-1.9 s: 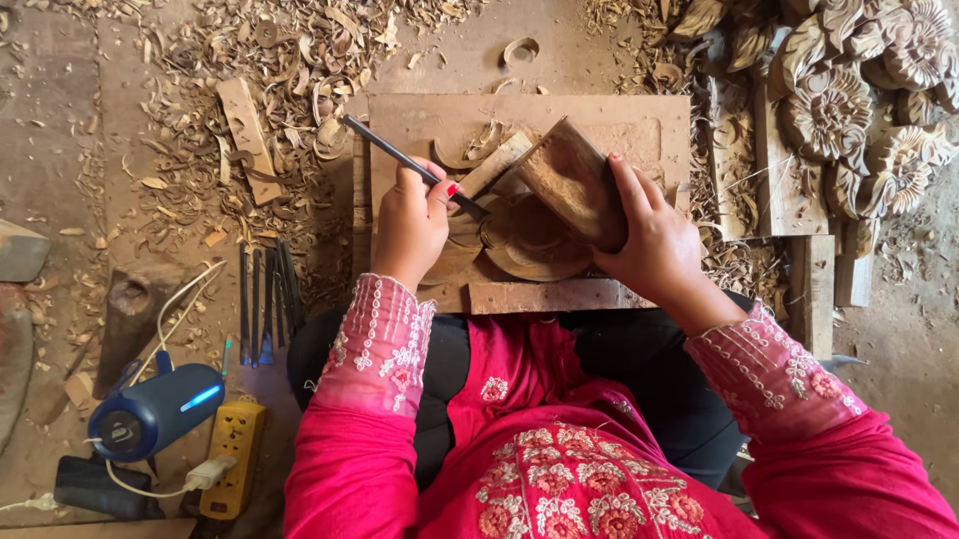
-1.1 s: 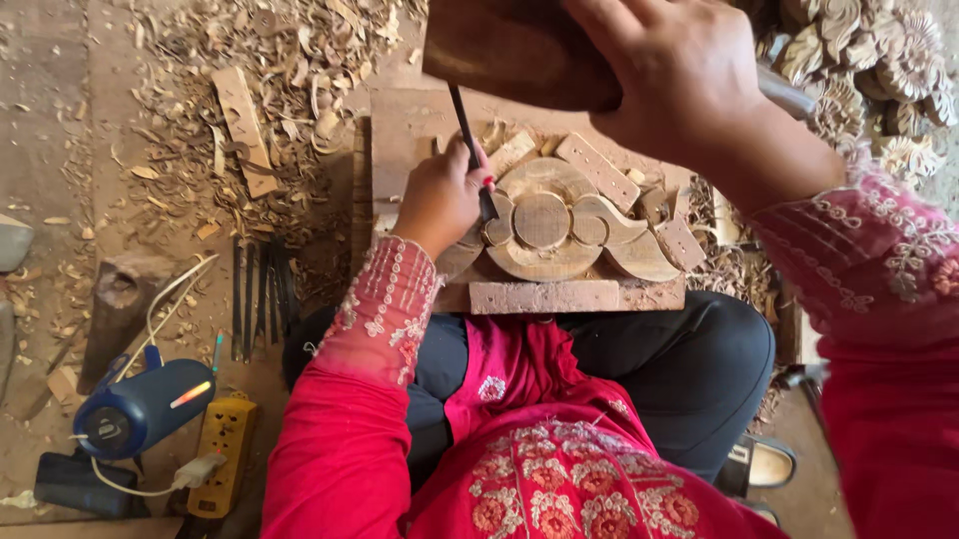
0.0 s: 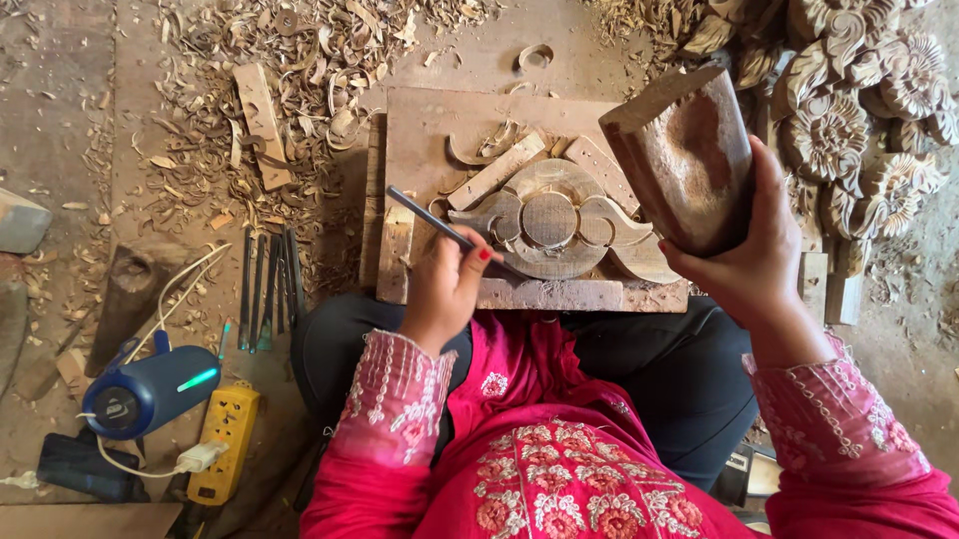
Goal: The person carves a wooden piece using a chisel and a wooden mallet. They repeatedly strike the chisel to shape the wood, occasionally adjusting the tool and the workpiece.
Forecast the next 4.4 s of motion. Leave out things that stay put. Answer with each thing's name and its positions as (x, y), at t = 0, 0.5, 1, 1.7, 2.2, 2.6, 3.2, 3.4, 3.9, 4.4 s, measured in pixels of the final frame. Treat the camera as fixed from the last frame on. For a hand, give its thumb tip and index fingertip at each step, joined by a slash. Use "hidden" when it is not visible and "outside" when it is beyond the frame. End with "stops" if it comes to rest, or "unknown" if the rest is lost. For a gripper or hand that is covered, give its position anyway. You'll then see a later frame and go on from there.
dark metal chisel: (447, 229) (503, 251) (594, 257) (583, 215) (569, 212) (541, 218) (587, 252) (580, 228) (575, 218) (558, 207)
wooden mallet: (686, 162) (679, 180) (703, 212) (736, 214) (802, 202) (670, 199) (724, 238) (741, 240) (739, 232) (760, 224)
left hand: (486, 246)/(480, 246) (527, 265)/(522, 267) (603, 265)/(608, 240) (618, 212)/(610, 220) (590, 203)/(586, 215) (564, 202)/(565, 215) (625, 264)/(615, 261) (624, 235)/(610, 237) (611, 219)/(602, 225) (577, 203)/(581, 211)
right hand: (666, 244)/(750, 139) (663, 255)/(740, 157) (675, 273)/(761, 186) (699, 277)/(799, 199) (746, 308)/(875, 199) (678, 322)/(764, 164) (693, 310)/(789, 204) (703, 313)/(804, 206) (702, 322)/(806, 208) (696, 317)/(754, 197)

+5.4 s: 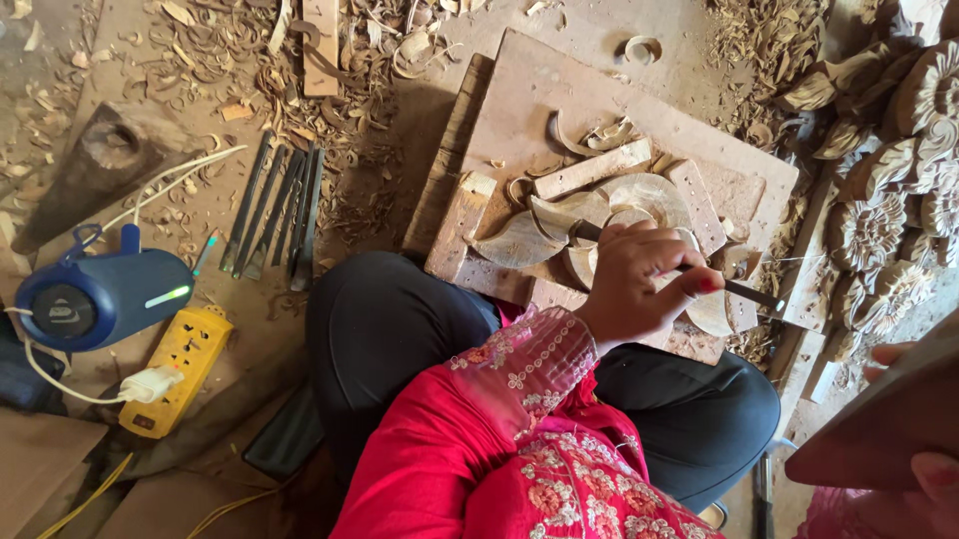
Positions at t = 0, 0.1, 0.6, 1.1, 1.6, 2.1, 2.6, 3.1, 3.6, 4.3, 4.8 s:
dark metal chisel: (674, 265) (675, 263) (649, 240) (652, 239) (642, 267) (664, 242) (610, 259) (608, 283) (563, 265) (630, 307) (626, 301)
wooden mallet: (896, 419) (897, 419) (826, 275) (885, 372) (891, 345) (933, 401) (792, 332) (730, 336) (742, 346) stops
left hand: (721, 284)/(692, 286) (718, 282)/(690, 283) (686, 251)/(678, 255) (671, 247)/(665, 251) (704, 324)/(670, 297) (702, 253)/(677, 254) (667, 290)/(631, 259) (637, 296)/(648, 290) (582, 264)/(578, 255) (650, 301)/(645, 292) (645, 296)/(639, 287)
right hand: (916, 452)/(893, 366) (921, 459)/(896, 373) (822, 439)/(880, 316) (763, 427)/(876, 279) (807, 417)/outside (863, 430)/(928, 336) (743, 388)/(861, 311) (696, 394)/(793, 329) (705, 402)/(795, 350) stops

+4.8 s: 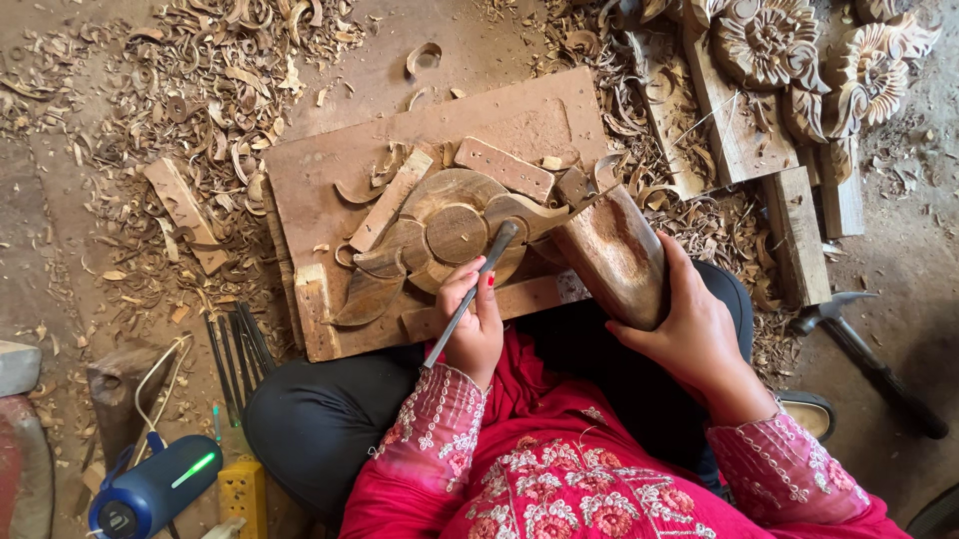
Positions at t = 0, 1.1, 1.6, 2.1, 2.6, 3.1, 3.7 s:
dark metal chisel: (470, 295) (478, 295) (488, 265) (474, 241) (461, 219) (448, 196) (416, 216)
wooden mallet: (617, 258) (611, 260) (654, 205) (619, 173) (577, 229) (602, 242) (605, 232)
left hand: (489, 278)/(472, 277) (497, 273)/(480, 273) (507, 249)/(496, 251) (505, 206)/(490, 200) (504, 229)/(490, 207) (457, 193)/(455, 197) (457, 213)/(446, 211)
right hand: (612, 328)/(666, 229) (611, 330)/(663, 233) (642, 298)/(703, 189) (618, 233)/(571, 254) (592, 241)/(546, 263) (618, 313)/(639, 204) (616, 305)/(647, 195)

